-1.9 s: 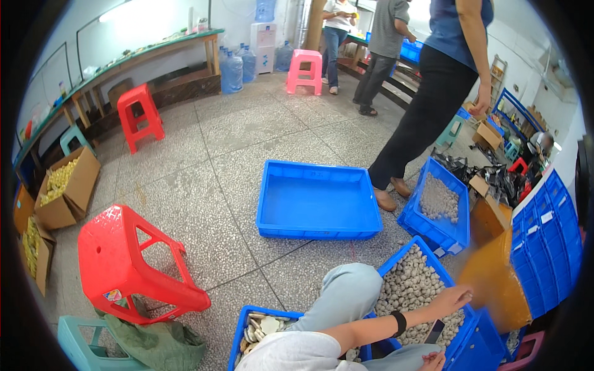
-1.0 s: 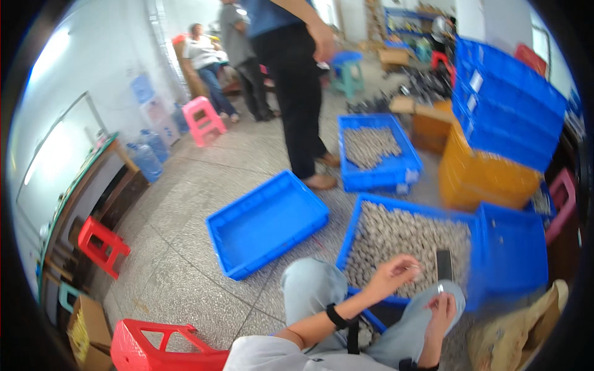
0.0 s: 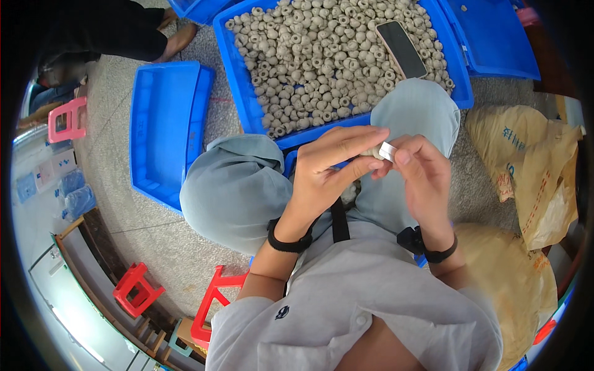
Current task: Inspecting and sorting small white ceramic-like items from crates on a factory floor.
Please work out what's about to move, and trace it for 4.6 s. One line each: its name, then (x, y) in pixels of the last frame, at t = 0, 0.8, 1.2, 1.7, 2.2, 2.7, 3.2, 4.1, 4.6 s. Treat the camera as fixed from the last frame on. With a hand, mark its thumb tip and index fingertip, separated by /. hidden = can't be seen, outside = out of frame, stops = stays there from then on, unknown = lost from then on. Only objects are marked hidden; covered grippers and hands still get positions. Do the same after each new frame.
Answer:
small metal blade: (387, 151) (386, 156) (384, 155) (386, 153) (385, 152) (384, 152) (388, 161) (358, 161) (383, 153)
small grey ribbed ceramic-like piece: (374, 151) (372, 155) (373, 156) (372, 154) (371, 154) (370, 153) (371, 161) (346, 158) (369, 153)
left hand: (376, 164)/(381, 133) (375, 168)/(382, 141) (373, 166)/(381, 143) (376, 166)/(383, 137) (375, 166)/(382, 138) (375, 166)/(379, 136) (375, 177)/(378, 141) (353, 169)/(356, 144) (375, 168)/(378, 129)
right hand: (402, 155)/(391, 158) (396, 166)/(391, 161) (391, 164)/(389, 162) (397, 163)/(392, 159) (393, 162)/(389, 158) (392, 160)/(387, 157) (405, 163)/(392, 167) (374, 166)/(362, 167) (398, 159)/(383, 160)

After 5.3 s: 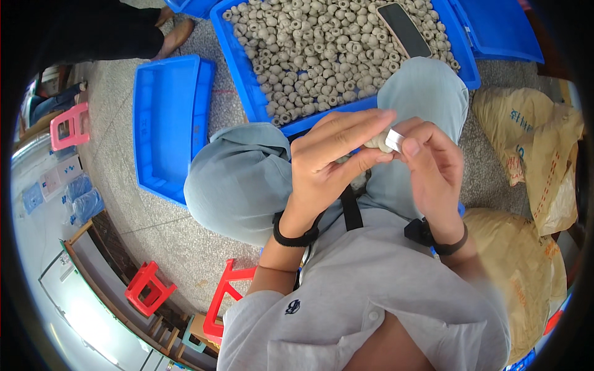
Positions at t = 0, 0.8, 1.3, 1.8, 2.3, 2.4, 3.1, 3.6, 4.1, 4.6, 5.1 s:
left hand: (386, 158)/(386, 119) (385, 156)/(384, 117) (385, 151)/(387, 127) (384, 152)/(386, 124) (384, 150)/(385, 122) (384, 148)/(385, 120) (384, 148)/(385, 123) (377, 148)/(375, 135) (217, 218)/(219, 210) (197, 245)/(206, 235) (209, 245)/(220, 232)
right hand: (408, 147)/(400, 152) (404, 147)/(396, 148) (418, 143)/(404, 151) (412, 143)/(399, 150) (407, 144)/(391, 149) (407, 143)/(392, 148) (406, 145)/(390, 153) (420, 120)/(411, 110) (397, 83)/(389, 90) (378, 74)/(371, 80) (375, 67)/(369, 70)

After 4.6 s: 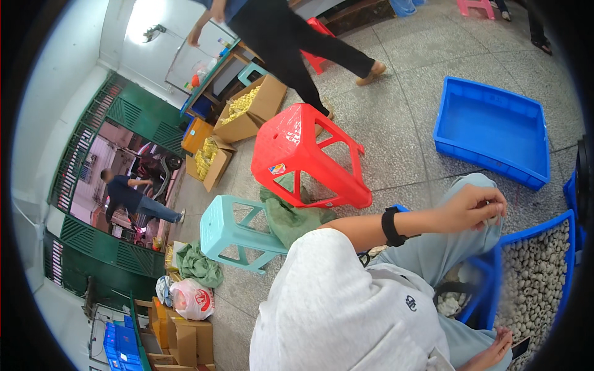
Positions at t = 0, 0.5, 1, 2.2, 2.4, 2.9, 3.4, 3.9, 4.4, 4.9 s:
small metal blade: hidden hidden hidden (490, 363) (489, 361) (496, 350) (494, 352) (500, 345) (506, 338) (507, 337)
small grey ribbed ceramic-like piece: hidden hidden hidden hidden hidden hidden (502, 275) (511, 280) (521, 286) (528, 292)
left hand: (501, 208)/(501, 216) (500, 222)/(497, 227) (506, 256)/(502, 261) (503, 296)/(502, 301) (562, 243)/(566, 248) (500, 271)/(512, 263) (494, 278)/(499, 276) (506, 287)/(507, 283) (522, 289)/(524, 286) (532, 293)/(532, 294)
right hand: (512, 335)/(507, 329) (513, 332)/(511, 328) (502, 342)/(501, 338) (485, 367)/(480, 365) (485, 366)/(481, 363) (492, 356)/(490, 352) (491, 357)/(488, 354) (489, 352)/(487, 348) (503, 341)/(497, 339) (503, 341)/(496, 339)

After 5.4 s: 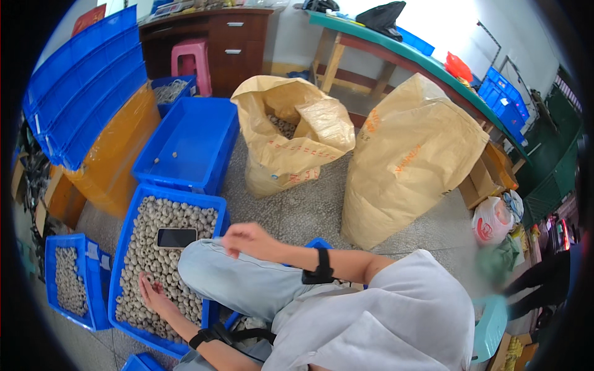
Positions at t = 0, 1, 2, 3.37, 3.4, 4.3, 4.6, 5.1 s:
small metal blade: (217, 241) hidden (202, 307) hidden hidden hidden (203, 305) (201, 296)
small grey ribbed ceramic-like piece: (165, 298) (162, 284) (199, 323) (198, 323) (198, 325) outside (182, 357) (182, 292)
left hand: (143, 280)/(140, 272) (163, 286)/(151, 272) (208, 322)/(194, 314) (207, 326)/(189, 319) (208, 328)/(192, 321) outside (184, 357)/(175, 351) (179, 294)/(179, 285)
right hand: (226, 241)/(228, 248) (229, 259)/(232, 264) (207, 302)/(208, 306) (201, 307)/(204, 311) (202, 310)/(203, 313) (208, 309)/(212, 313) (208, 302)/(214, 306) (204, 294)/(214, 296)

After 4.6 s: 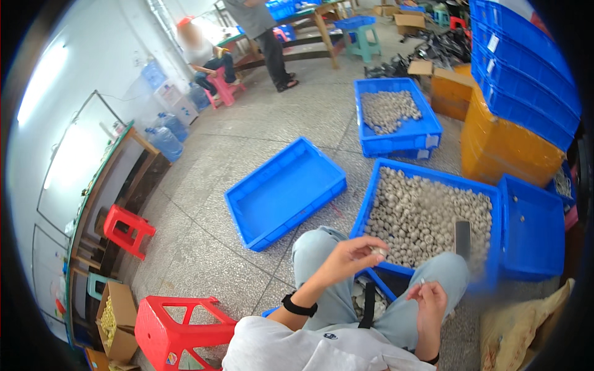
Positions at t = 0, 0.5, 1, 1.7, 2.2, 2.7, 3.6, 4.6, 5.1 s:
small metal blade: (422, 281) (427, 277) (422, 275) (423, 277) (510, 327) hidden (443, 284) (437, 275) (424, 276)
small grey ribbed ceramic-like piece: (379, 252) (429, 255) (416, 263) (416, 268) (399, 231) (409, 237) (401, 233) (419, 266) (417, 273)
left hand: (380, 256)/(384, 246) (429, 254)/(433, 252) (418, 265)/(423, 261) (413, 269)/(420, 265) (399, 232)/(402, 228) (409, 243)/(412, 233) (401, 237)/(401, 229) (416, 272)/(425, 263) (415, 281)/(426, 269)
right hand: (425, 286)/(419, 291) (429, 281)/(425, 290) (425, 280)/(420, 284) (427, 282)/(418, 285) (509, 335)/(505, 329) unknown

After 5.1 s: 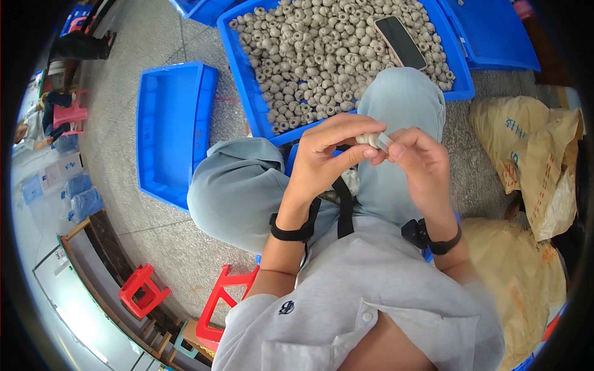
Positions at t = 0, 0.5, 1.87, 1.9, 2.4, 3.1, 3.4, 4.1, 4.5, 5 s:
right hand: (395, 151)/(387, 152) (394, 153)/(388, 153) (395, 154)/(388, 151) (395, 155)/(388, 152) (393, 153)/(386, 152) (396, 155)/(391, 152) (393, 156)/(389, 155) (386, 157)/(380, 155) (397, 157)/(390, 163) (391, 159)/(387, 166)

